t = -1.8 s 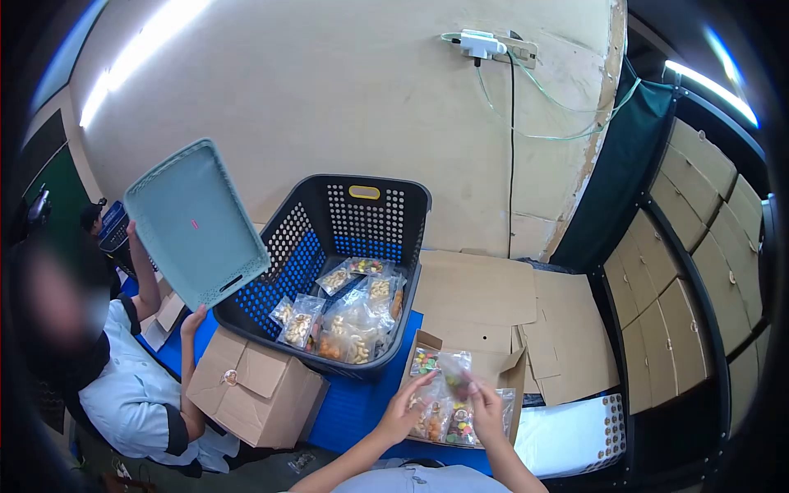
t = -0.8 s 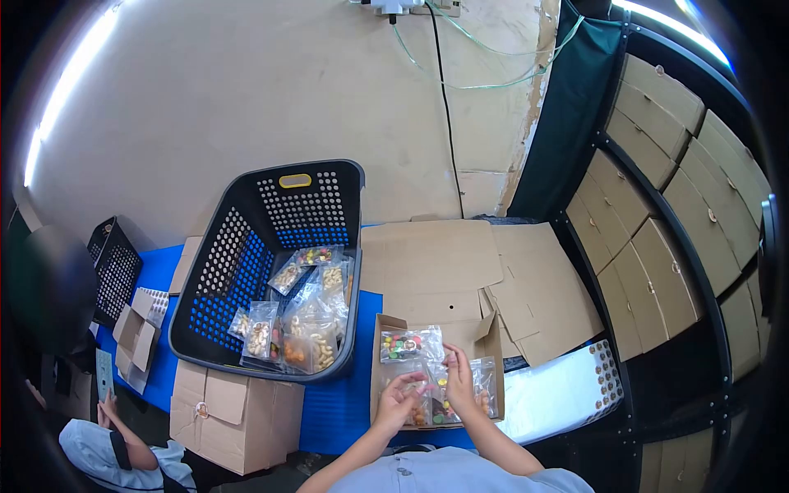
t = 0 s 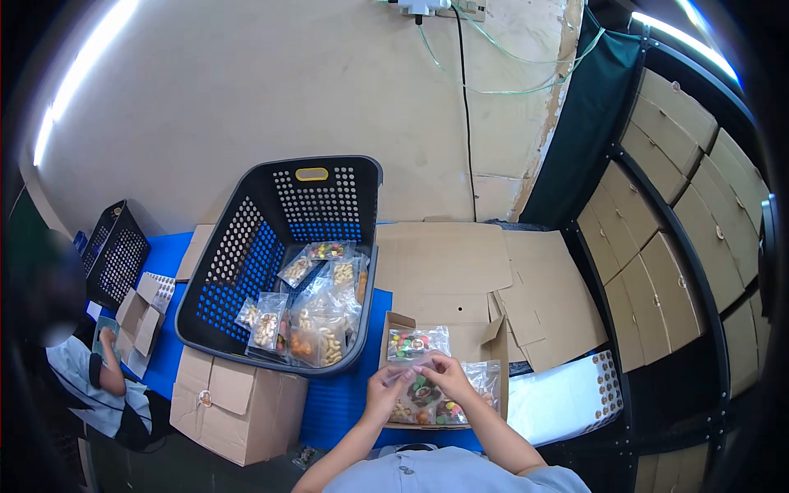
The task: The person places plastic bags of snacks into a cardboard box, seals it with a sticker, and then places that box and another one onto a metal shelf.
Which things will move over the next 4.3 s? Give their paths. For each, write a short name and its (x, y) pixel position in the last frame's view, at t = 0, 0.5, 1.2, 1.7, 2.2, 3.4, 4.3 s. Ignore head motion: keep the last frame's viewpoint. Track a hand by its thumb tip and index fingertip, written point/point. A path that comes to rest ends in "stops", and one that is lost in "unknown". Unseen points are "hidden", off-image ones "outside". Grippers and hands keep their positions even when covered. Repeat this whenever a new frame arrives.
clear bag of green and dark candies: (420, 387) (427, 366) (430, 393) (452, 389) (460, 351) stops
left hand: (411, 375)/(408, 366) (395, 367)/(396, 350) (418, 383)/(424, 372) (429, 397)/(435, 372) (434, 355)/(428, 331) (317, 366)/(328, 354) (325, 369)/(326, 367)
right hand: (417, 370)/(416, 366) (444, 351)/(437, 351) (447, 364)/(438, 365) (485, 353)/(478, 348) (485, 341)/(490, 333) (387, 270)/(383, 262) (335, 266)/(334, 261)

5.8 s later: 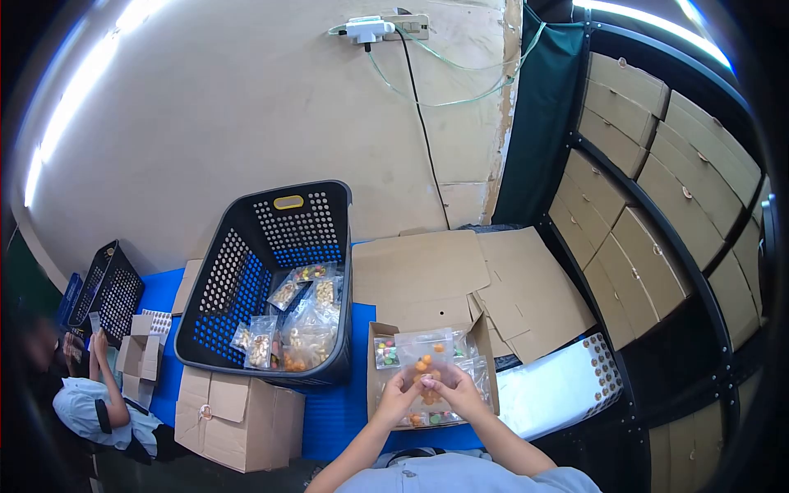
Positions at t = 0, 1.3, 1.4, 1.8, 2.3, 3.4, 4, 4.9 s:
clear bag of orange snack balls: (427, 365) (432, 400) (430, 406) (426, 387) (417, 396) (432, 389) (441, 345) (440, 343)
left hand: (425, 380)/(424, 367) (424, 393)/(415, 382) (418, 390)/(417, 390) (394, 372)/(396, 360) (410, 383)/(414, 380) (411, 372)/(420, 368) (431, 369)/(430, 346) (389, 332)/(383, 314)
right hand: (426, 383)/(425, 363) (442, 384)/(438, 380) (437, 388)/(433, 387) (445, 369)/(432, 370) (422, 379)/(421, 373) (451, 365)/(449, 362) (472, 349)/(475, 340) (475, 332)/(481, 313)

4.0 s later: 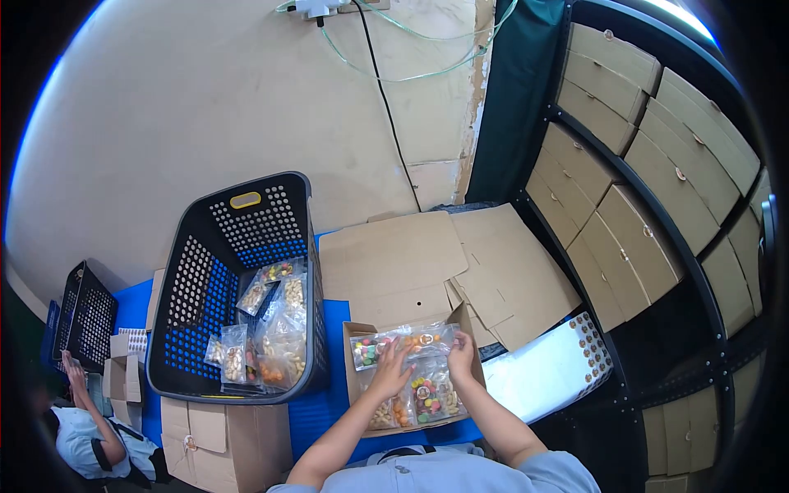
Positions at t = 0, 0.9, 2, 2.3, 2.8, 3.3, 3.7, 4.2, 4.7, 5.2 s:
clear bag of pale curled snacks: hidden hidden (284, 356) (284, 356) (284, 356) (284, 356) (284, 356) (280, 360) (190, 301) (291, 269)
large black perforated basket with yellow handles: (240, 292) (240, 292) (240, 309) (240, 313) (237, 313) (232, 317) (231, 317) (230, 314) (233, 313) (239, 303)
small clear bag of orange snacks: (274, 369) (274, 369) (274, 369) (269, 368) (265, 314) (263, 280) stops
left hand: (413, 367)/(410, 344) (364, 335)/(356, 316) (228, 383)/(232, 384) (242, 396)/(237, 399) (243, 395)/(237, 399) (228, 383)/(229, 395) (229, 386)/(230, 396) (229, 384)/(229, 395) (244, 396)/(238, 400) (226, 398)/(234, 403)
right hand: (454, 341)/(457, 331) (457, 326)/(462, 305) (235, 264)/(225, 258) (276, 367)/(256, 355) (278, 325)/(269, 313) (255, 343)/(228, 338) (267, 352)/(232, 336) (294, 349)/(296, 340) (227, 294)/(215, 295) (376, 267)/(363, 260)

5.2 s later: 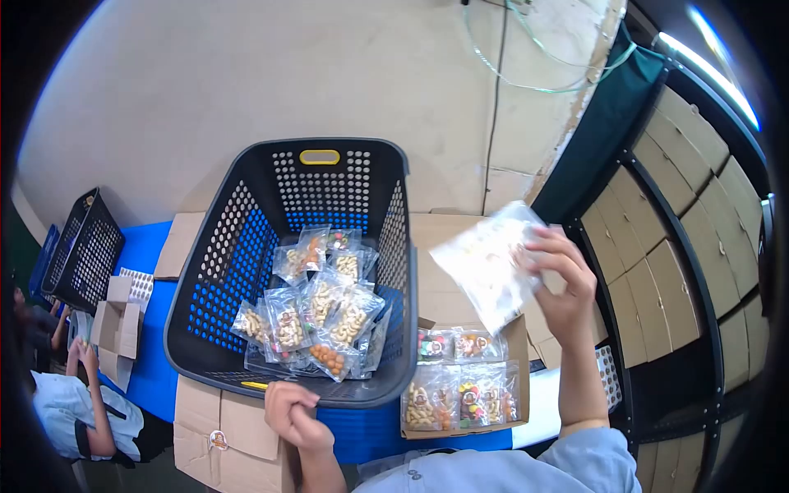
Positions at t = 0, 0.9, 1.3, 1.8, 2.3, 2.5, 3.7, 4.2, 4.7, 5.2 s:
clear bag of pale curled snacks: (491, 265) (524, 397) (523, 422) (510, 425) (521, 395) (507, 404) (507, 411) (527, 398) (515, 404) (521, 394)
left hand: (300, 401)/(310, 407) (495, 391)/(491, 372) (508, 425)/(495, 391) (486, 400)/(485, 402) (494, 405)/(483, 368) (500, 406)/(489, 379) (488, 400)/(481, 394) (499, 398)/(489, 373) (493, 396)/(494, 390) (507, 433)/(520, 392)
right hand: (534, 276)/(533, 267) (509, 392)/(501, 372) (518, 390)/(506, 382) (502, 398)/(498, 394) (528, 378)/(519, 362) (493, 396)/(510, 363) (501, 403)/(499, 392) (535, 388)/(525, 374) (511, 394)/(499, 381) (535, 358)/(519, 349)

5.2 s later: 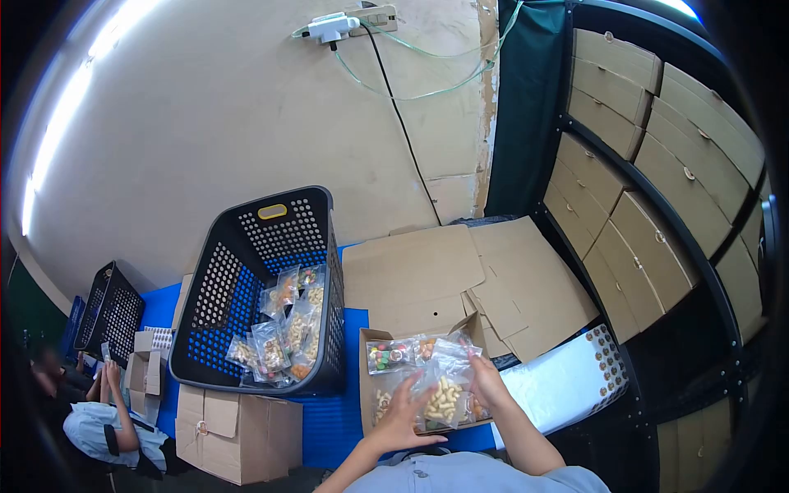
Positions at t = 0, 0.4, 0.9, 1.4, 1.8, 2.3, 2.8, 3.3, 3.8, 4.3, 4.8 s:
clear bag of pale curled snacks: (446, 387) (418, 373) (419, 383) (419, 383) (419, 383) (419, 383) (419, 383) (419, 383) (419, 383) hidden hidden
shallow cardboard box with hinged lid: (425, 381) (425, 381) (425, 379) (429, 379) (426, 378) (424, 379) (432, 389) (441, 391) (436, 389) (429, 391) (423, 388)
left hand: (440, 427)/(436, 384) (411, 393)/(408, 380) (354, 367)/(358, 359) (369, 373)/(359, 354) (371, 374)/(358, 354) (370, 382)/(353, 359) (378, 392)/(365, 369) (358, 325)/(373, 322) (371, 338)/(363, 330) (372, 408)/(364, 386) (379, 421)/(360, 397)
right hand: (471, 351)/(458, 344) (457, 363)/(450, 359) (467, 355)/(475, 342) (475, 309)/(469, 315) (452, 305)/(454, 311) (456, 293)/(448, 299) (478, 309)/(471, 311) (506, 320)/(498, 315) (514, 333)/(510, 326) (502, 361)/(496, 348) (469, 382)/(484, 354)

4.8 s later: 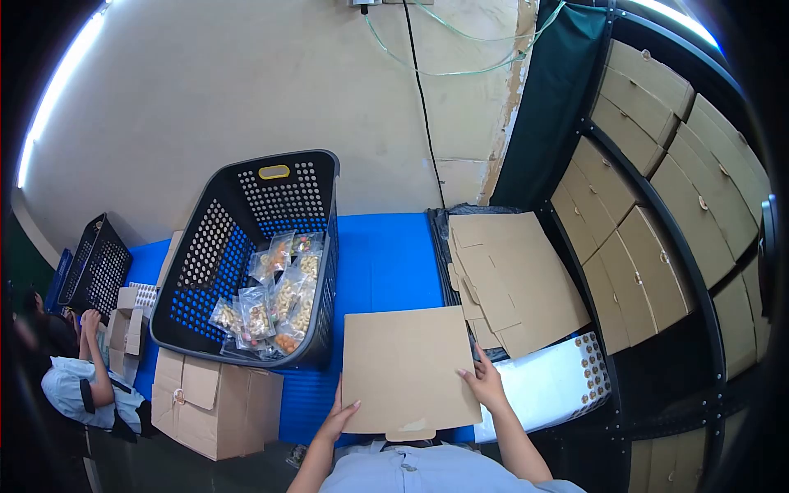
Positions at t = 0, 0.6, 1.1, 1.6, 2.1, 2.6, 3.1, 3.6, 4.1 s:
shallow cardboard box with hinged lid: (409, 372) (396, 349) (397, 348) (397, 347) (398, 346) (397, 346) (398, 346) (397, 348) hidden
left hand: (362, 402)/(345, 375) (348, 374)/(333, 354) (342, 377)/(335, 363) (342, 379)/(336, 365) (350, 379)/(338, 363) (343, 382)/(332, 366) stops
right hand: (460, 372)/(476, 345) (408, 406)/(396, 366) (408, 405)/(390, 378) (407, 404)/(393, 382) (408, 405)/(395, 387) (468, 397)/(465, 390) (581, 396)/(592, 400) (582, 396)/(584, 407) (584, 395)/(582, 406)

